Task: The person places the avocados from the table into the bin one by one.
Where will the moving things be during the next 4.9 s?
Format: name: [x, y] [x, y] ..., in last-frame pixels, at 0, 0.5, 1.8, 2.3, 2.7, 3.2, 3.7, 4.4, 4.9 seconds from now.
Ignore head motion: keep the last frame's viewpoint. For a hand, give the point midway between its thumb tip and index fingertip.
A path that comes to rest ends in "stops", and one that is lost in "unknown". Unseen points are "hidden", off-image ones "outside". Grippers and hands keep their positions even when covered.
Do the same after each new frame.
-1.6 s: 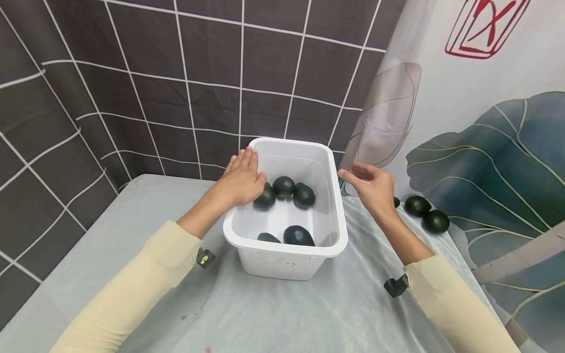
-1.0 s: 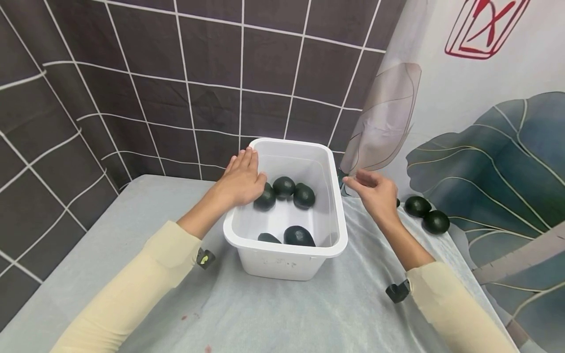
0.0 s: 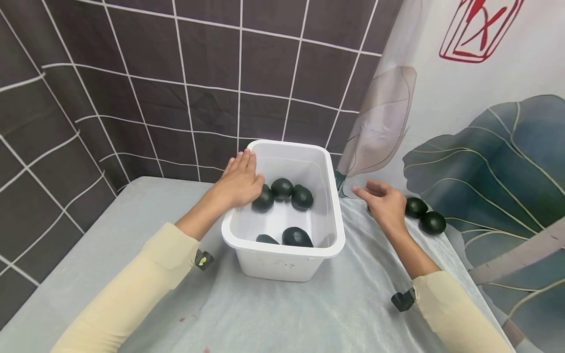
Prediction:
right hand: [365, 184] [370, 187] [387, 195] [387, 197] [388, 198] [393, 200] stops

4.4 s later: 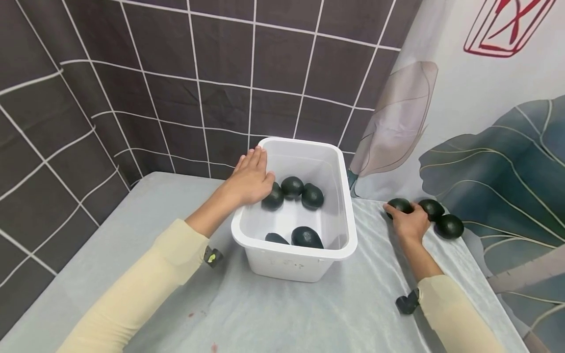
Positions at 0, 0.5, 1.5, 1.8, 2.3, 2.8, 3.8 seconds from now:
dark green avocado: [399, 209] [399, 209] [397, 201] [399, 198] [396, 190] [388, 183] [382, 176]
right hand: [405, 204] [407, 205] [404, 197] [405, 193] [403, 186] [394, 179] [388, 171]

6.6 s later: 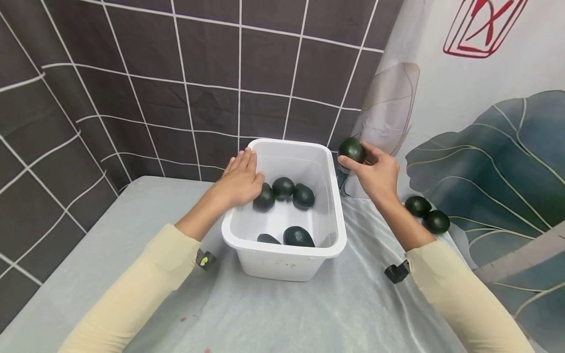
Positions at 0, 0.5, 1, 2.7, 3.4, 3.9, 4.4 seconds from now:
dark green avocado: [351, 151] [347, 147] [341, 147] [318, 159] [277, 233] stops
right hand: [355, 148] [352, 144] [345, 143] [323, 152] [327, 151] [330, 154] [334, 156]

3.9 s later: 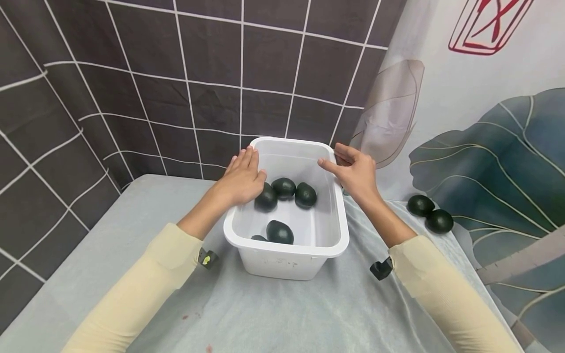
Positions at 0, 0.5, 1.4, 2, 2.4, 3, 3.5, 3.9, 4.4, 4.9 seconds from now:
right hand: [332, 153] [337, 155] [344, 160] [348, 165] [352, 167] [357, 173] [362, 177] [364, 179] [366, 182] [369, 183]

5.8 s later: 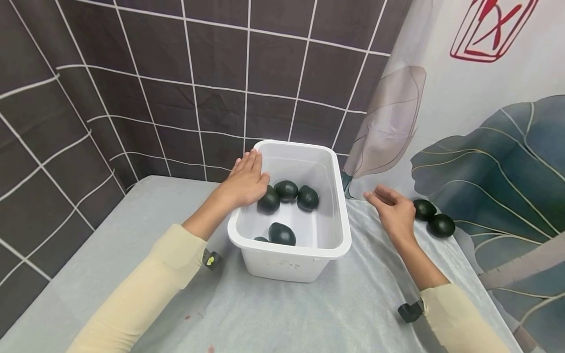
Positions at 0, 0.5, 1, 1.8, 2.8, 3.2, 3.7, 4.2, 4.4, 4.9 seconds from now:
right hand: [376, 189] [380, 190] [387, 191] [403, 193] [427, 197] [437, 201] [447, 206] [456, 214] [454, 219] [452, 223]

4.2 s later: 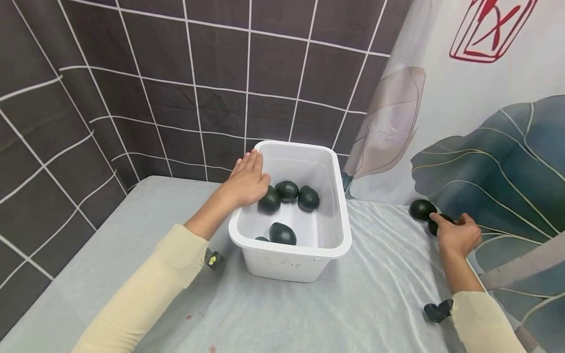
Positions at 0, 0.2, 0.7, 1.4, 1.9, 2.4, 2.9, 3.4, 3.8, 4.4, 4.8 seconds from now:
dark green avocado: [441, 225] [442, 225] [442, 226] [446, 223] [448, 214] [443, 207] [434, 200] [427, 194] [424, 191] [421, 189] [419, 188]
right hand: [456, 214] [454, 219] [452, 223] [456, 219] [458, 210] [454, 203] [444, 197] [437, 191] [433, 188] [431, 186] [428, 185]

